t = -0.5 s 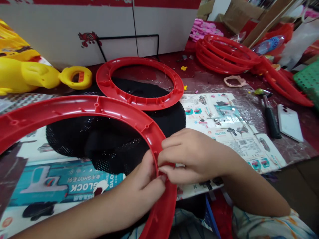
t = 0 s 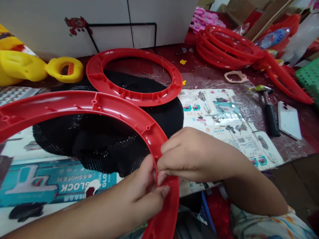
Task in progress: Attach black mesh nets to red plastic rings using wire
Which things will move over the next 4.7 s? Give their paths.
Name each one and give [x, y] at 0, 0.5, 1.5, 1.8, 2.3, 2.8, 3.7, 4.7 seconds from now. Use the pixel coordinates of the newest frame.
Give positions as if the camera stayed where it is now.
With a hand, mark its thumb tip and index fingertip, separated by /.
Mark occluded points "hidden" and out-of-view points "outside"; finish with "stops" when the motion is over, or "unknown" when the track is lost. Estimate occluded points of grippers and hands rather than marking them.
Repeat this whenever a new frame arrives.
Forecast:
large red plastic ring: [77, 174] [75, 183] [73, 178] [73, 177] [76, 177] [81, 175] [74, 176] [78, 174]
thin wire: [157, 173] [155, 165] [155, 171] [155, 166] [157, 165] [160, 165] [152, 159] [155, 162]
left hand: [167, 187]/[170, 177] [172, 181]/[173, 163] [164, 174]/[169, 160] [166, 181]/[175, 157] [174, 188]/[174, 159] [170, 179]/[177, 168] [158, 170]/[161, 153] [172, 184]/[170, 155]
right hand: [158, 168]/[163, 177] [158, 158]/[162, 166] [159, 162]/[160, 163] [159, 153]/[159, 156] [162, 153]/[161, 161] [163, 154]/[161, 162] [159, 147]/[156, 152] [163, 152]/[158, 161]

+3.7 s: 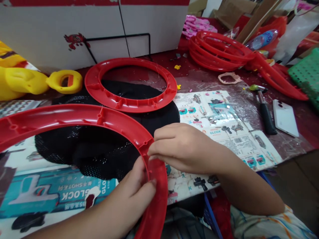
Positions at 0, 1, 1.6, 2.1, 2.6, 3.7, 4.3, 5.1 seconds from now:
large red plastic ring: [72, 183] [76, 180] [72, 184] [70, 181] [68, 188] [71, 189] [69, 189] [73, 189]
thin wire: [149, 163] [151, 166] [152, 175] [152, 171] [146, 176] [145, 171] [147, 173] [147, 173]
left hand: [155, 173]/[158, 156] [169, 187]/[166, 158] unknown
right hand: [153, 150]/[152, 156] [157, 155]/[153, 164] [153, 166]/[162, 168] [153, 163]/[169, 168] [150, 164]/[155, 167] [149, 161]/[152, 165] [152, 161]/[148, 168] [152, 162]/[152, 172]

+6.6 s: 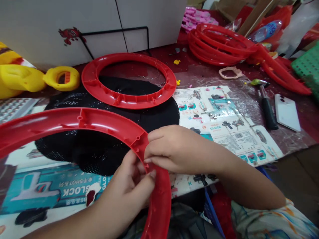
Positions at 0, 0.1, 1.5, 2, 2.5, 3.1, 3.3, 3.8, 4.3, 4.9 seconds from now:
large red plastic ring: [75, 185] [72, 185] [72, 186] [68, 192] [26, 208] [54, 199] [56, 195] [62, 192] [53, 197] [66, 190]
thin wire: [146, 165] [142, 162] [148, 165] [145, 167] [136, 154] [142, 158] [142, 157] [143, 163] [140, 157] [146, 163]
left hand: [157, 165]/[152, 152] [155, 164]/[149, 149] [156, 184]/[160, 163] [155, 182]/[159, 160] unknown
right hand: [148, 153]/[148, 161] [147, 151]/[146, 157] [149, 153]/[151, 160] [147, 154]/[150, 160] [138, 145]/[141, 149] [142, 149]/[142, 155] [144, 148]/[142, 154] [145, 151]/[143, 154] [146, 152]/[149, 154] [148, 154]/[150, 159]

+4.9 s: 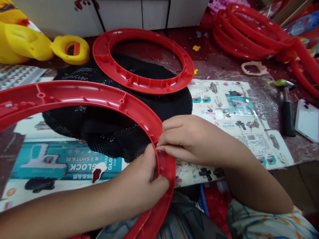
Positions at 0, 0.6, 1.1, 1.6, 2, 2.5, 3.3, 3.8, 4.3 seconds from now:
large red plastic ring: [77, 167] [83, 165] [84, 163] [78, 163] [77, 162] [74, 161] [81, 159] [36, 160] outside
thin wire: [157, 153] [158, 157] [158, 157] [154, 153] [153, 149] [155, 153] [154, 157] [138, 123] [122, 112]
left hand: [164, 170]/[168, 156] [164, 177]/[174, 157] [164, 175]/[172, 152] [167, 168]/[170, 150] [165, 168]/[169, 149] [163, 177]/[173, 148] [164, 175]/[172, 148] [156, 147]/[152, 128] [140, 119]/[130, 103]
right hand: [161, 144]/[161, 149] [163, 148]/[171, 155] [167, 152]/[173, 158] [159, 149]/[166, 153] [158, 149]/[166, 151] [164, 142]/[161, 150] [160, 139]/[156, 146] [164, 148]/[159, 143] [121, 200]/[121, 195]

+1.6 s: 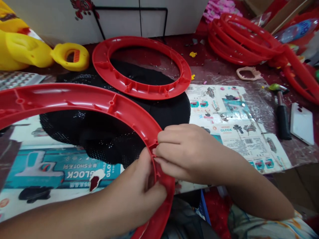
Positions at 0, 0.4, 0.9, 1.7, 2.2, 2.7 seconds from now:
large red plastic ring: [75, 171] [74, 171] [71, 170] [79, 168] [32, 170] outside
thin wire: [153, 159] [152, 155] [154, 160] [153, 163] [137, 131] [121, 119]
left hand: [166, 174]/[168, 156] [164, 174]/[168, 155] [162, 183]/[172, 154] [162, 182]/[170, 153] [154, 153]/[150, 134] [138, 125]/[128, 110]
right hand: [158, 156]/[165, 159] [156, 155]/[164, 157] [162, 149]/[159, 157] [158, 146]/[155, 152] [162, 156]/[157, 151] [119, 210]/[119, 204]

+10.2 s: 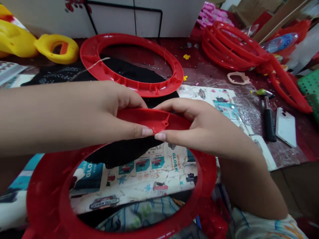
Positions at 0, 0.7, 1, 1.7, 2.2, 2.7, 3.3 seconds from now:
large red plastic ring: [125, 178] [125, 178] [125, 177] [127, 178] [129, 176] [130, 176] [135, 176]
thin wire: [152, 134] [153, 133] [153, 133] [159, 136] [160, 138] [161, 139] [161, 140]
right hand: [158, 132]/[149, 117] [159, 132]/[147, 117] [158, 129]/[151, 123] [177, 140]/[154, 110] [178, 138]/[153, 107] [177, 143]/[152, 108] [176, 143]/[150, 106]

